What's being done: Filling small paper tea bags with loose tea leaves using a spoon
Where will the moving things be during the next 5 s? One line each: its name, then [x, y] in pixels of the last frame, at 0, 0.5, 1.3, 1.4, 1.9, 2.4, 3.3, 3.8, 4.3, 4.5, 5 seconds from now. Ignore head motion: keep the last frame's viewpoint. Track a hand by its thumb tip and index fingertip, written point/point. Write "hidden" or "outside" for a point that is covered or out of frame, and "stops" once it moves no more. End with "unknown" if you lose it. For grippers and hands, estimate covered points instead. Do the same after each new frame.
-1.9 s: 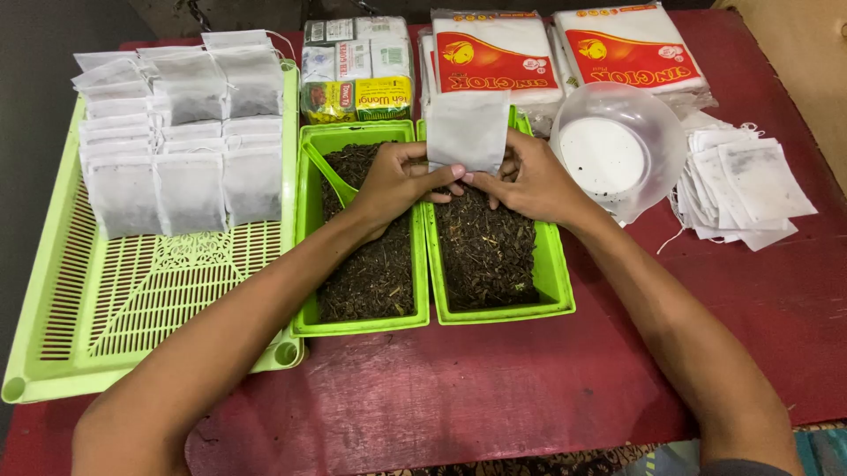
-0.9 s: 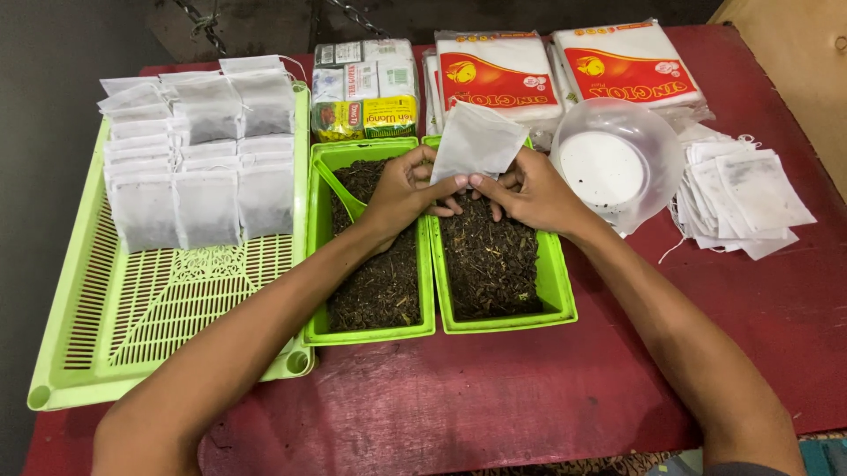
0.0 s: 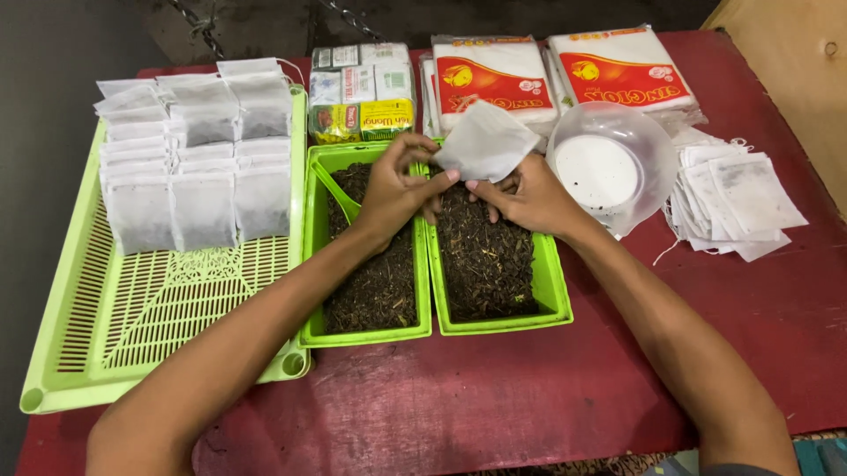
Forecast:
white paper tea bag: [486, 143] [462, 158] [470, 170] [472, 173] [473, 178] [470, 171] [460, 158] [438, 134] [424, 125] [428, 129] [433, 136]
green plastic spoon: [507, 139] [507, 139] [507, 139] [507, 139] [507, 139] [507, 139] [505, 172] [506, 174] [492, 168] [486, 164] [507, 181]
left hand: [455, 173]/[438, 150] [461, 167]/[431, 137] [442, 173]/[460, 166] [446, 174]/[462, 159] [456, 173]/[457, 165] [453, 172]/[454, 156] [443, 154]/[440, 135] [418, 135]/[418, 113] [404, 125]/[405, 108] [407, 127]/[404, 107] [415, 131]/[415, 113]
right hand: [476, 188]/[463, 163] [479, 202]/[469, 185] [481, 183]/[486, 153] [486, 177]/[487, 170] [492, 196]/[499, 162] [500, 176]/[495, 124] [499, 169]/[509, 144] [507, 178]/[501, 167] [493, 171]/[489, 155] [492, 174]/[486, 153] [507, 188]/[495, 173]

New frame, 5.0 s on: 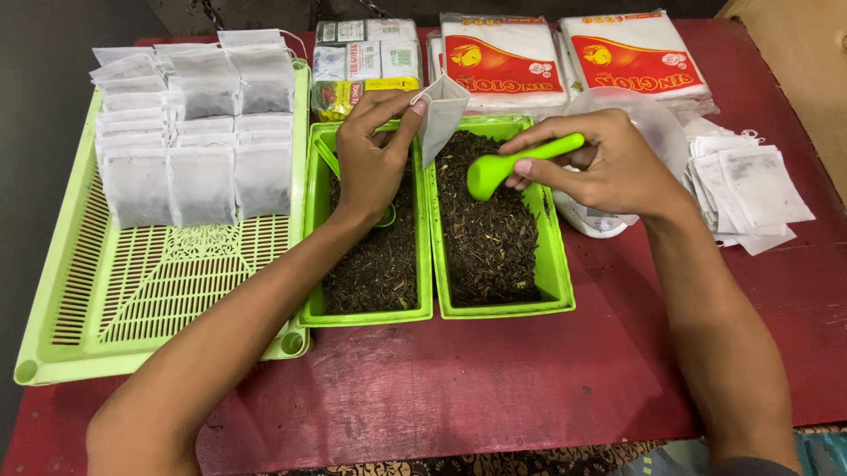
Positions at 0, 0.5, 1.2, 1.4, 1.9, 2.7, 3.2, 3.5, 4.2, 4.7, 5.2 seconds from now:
white paper tea bag: [441, 114] [442, 114] [426, 104] [429, 109] [446, 122] [452, 135] [453, 136] [454, 136] [456, 137] stops
green plastic spoon: [516, 161] [494, 201] [484, 146] [483, 143] [545, 235] [506, 175] [505, 257] [493, 211] [535, 218] [531, 201] [537, 172]
left hand: [422, 108]/[422, 89] [424, 109]/[426, 92] [404, 97]/[410, 90] [406, 99]/[413, 91] [422, 112]/[426, 105] [430, 116]/[437, 106] [429, 119]/[435, 111] [429, 119]/[436, 109] [431, 119]/[437, 108] [432, 122]/[439, 108] [445, 129]/[446, 119]
right hand: [516, 169]/[504, 154] [503, 209]/[482, 199] [489, 156]/[479, 141] [488, 152]/[477, 135] [567, 230]/[543, 234] [512, 174]/[504, 146] [511, 253]/[496, 247] [506, 206]/[486, 195] [527, 214]/[501, 170] [522, 188]/[499, 134] [552, 158]/[516, 81]

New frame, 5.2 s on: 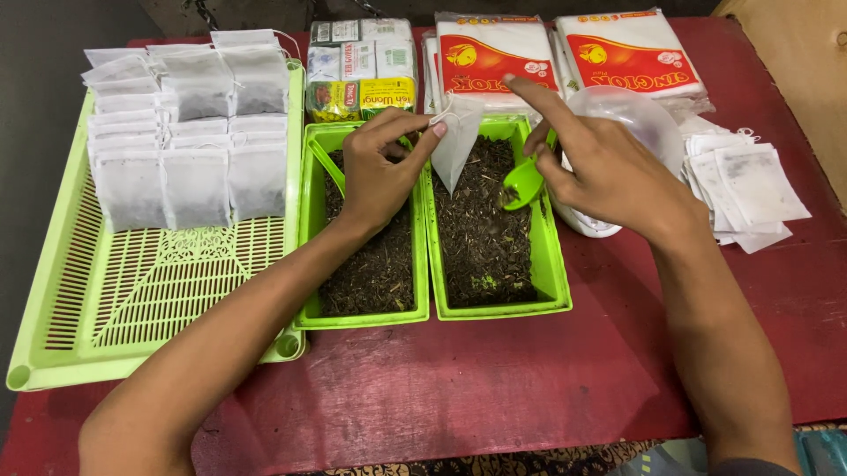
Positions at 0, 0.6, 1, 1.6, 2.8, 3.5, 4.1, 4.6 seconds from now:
white paper tea bag: [455, 141] [451, 141] [451, 145] [451, 148] [460, 147] [462, 151] [450, 129] [438, 147]
green plastic spoon: [532, 172] [520, 137] [509, 142] [504, 147] [552, 91] [541, 88] [550, 202] [511, 195]
left hand: [440, 129]/[440, 119] [437, 126]/[436, 122] [436, 127]/[436, 122] [436, 129]/[438, 124] [452, 139]/[448, 123] [450, 140]/[451, 124] [430, 121]/[438, 102] [419, 123]/[425, 132]
right hand: [548, 158]/[511, 81] [537, 133]/[503, 89] [527, 136]/[499, 89] [516, 142]/[494, 89] [571, 80]/[600, 8] [555, 91]/[568, 42] [543, 182]/[514, 113] [503, 179]/[465, 124]

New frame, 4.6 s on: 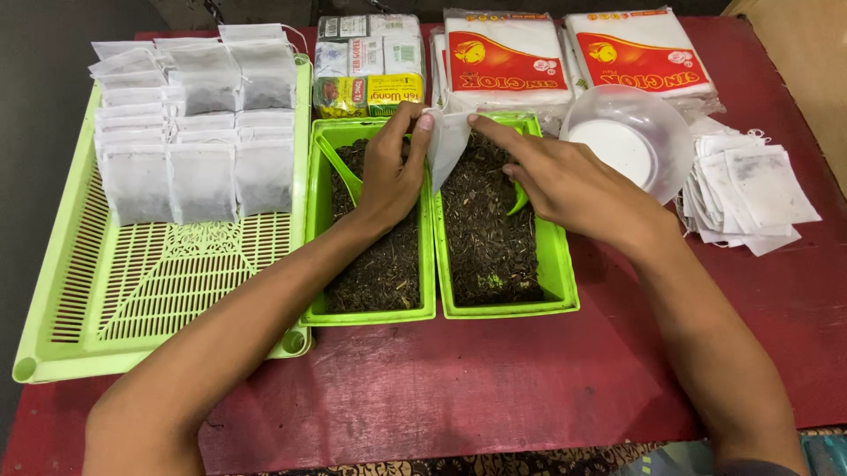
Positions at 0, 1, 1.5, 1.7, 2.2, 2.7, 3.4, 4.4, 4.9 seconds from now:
white paper tea bag: [447, 144] [453, 137] [450, 137] [449, 138] [446, 138] [455, 132] [467, 129] [464, 124] [462, 123]
green plastic spoon: [520, 194] [488, 235] [509, 168] [514, 152] [514, 150] [529, 151] [537, 116] [526, 136] [520, 146]
left hand: [429, 120]/[434, 129] [427, 120]/[439, 122] [423, 118]/[435, 122] [424, 118]/[434, 120] [425, 121]/[431, 125] [435, 123]/[441, 111] [448, 130]/[445, 112] [442, 123]/[446, 118] [441, 123]/[446, 114]
right hand: [512, 178]/[475, 122] [475, 229]/[448, 190] [506, 149]/[493, 122] [515, 130]/[506, 99] [512, 140]/[500, 120] [542, 147]/[512, 75] [549, 120]/[548, 46] [535, 141]/[499, 99] [524, 140]/[505, 96]

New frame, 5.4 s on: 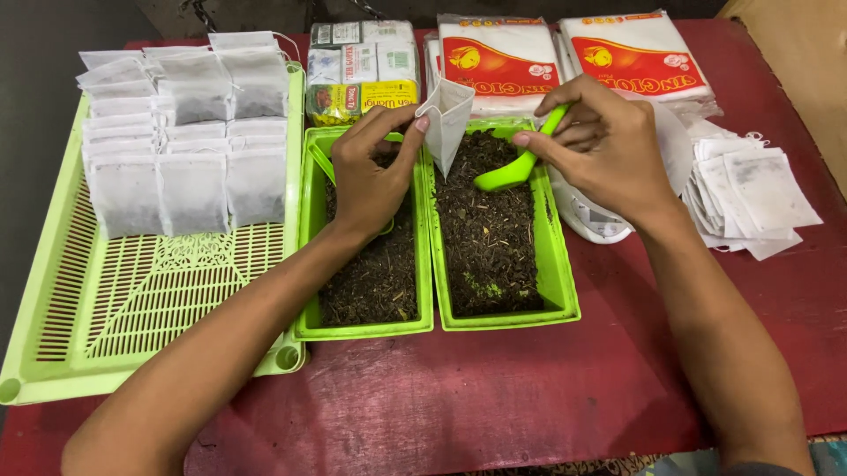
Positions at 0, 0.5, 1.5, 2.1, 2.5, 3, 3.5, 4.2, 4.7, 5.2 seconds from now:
white paper tea bag: [446, 122] [446, 122] [447, 124] [446, 124] [446, 125] [446, 120] [451, 130] [436, 116] [425, 113] [427, 114]
green plastic spoon: [523, 160] [483, 190] [469, 182] [481, 170] [475, 176] [485, 165] [489, 239] [489, 162] [501, 157] [494, 150]
left hand: [423, 122]/[427, 112] [422, 119]/[426, 102] [422, 120]/[429, 103] [424, 124]/[428, 108] [425, 124]/[429, 108] [424, 122]/[431, 107] [427, 126]/[434, 110] [408, 115]/[414, 106] [405, 111]/[402, 104] [407, 113]/[405, 107]
right hand: [516, 142]/[543, 116] [483, 185]/[484, 158] [478, 174]/[481, 147] [492, 158]/[500, 135] [485, 167]/[491, 142] [497, 157]/[501, 135] [501, 237]/[475, 215] [499, 155]/[508, 137] [512, 147]/[528, 115] [504, 144]/[519, 125]

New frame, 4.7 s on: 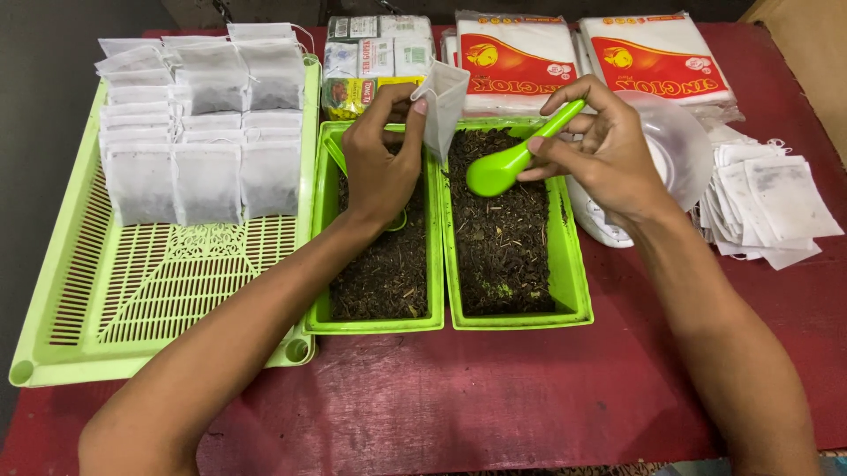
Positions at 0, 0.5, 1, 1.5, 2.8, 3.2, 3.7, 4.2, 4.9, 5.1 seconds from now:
white paper tea bag: [443, 107] [446, 108] [451, 112] [467, 127] [475, 138] stops
green plastic spoon: [519, 155] [511, 147] [508, 158] [538, 141] [563, 174] [567, 240] [542, 207] [542, 187] [552, 171] [551, 172]
left hand: [423, 105]/[421, 98] [426, 107]/[424, 101] [429, 109]/[428, 105] [448, 127]/[449, 115] [458, 134]/[458, 118] [460, 135]/[462, 121] stops
right hand: [530, 145]/[548, 113] [521, 142]/[538, 123] [522, 150]/[535, 122] [550, 132]/[565, 103] [569, 181]/[545, 98] [567, 239]/[545, 223] [542, 204]/[526, 177] [542, 185]/[535, 164] [560, 180]/[543, 119] [561, 181]/[545, 119]

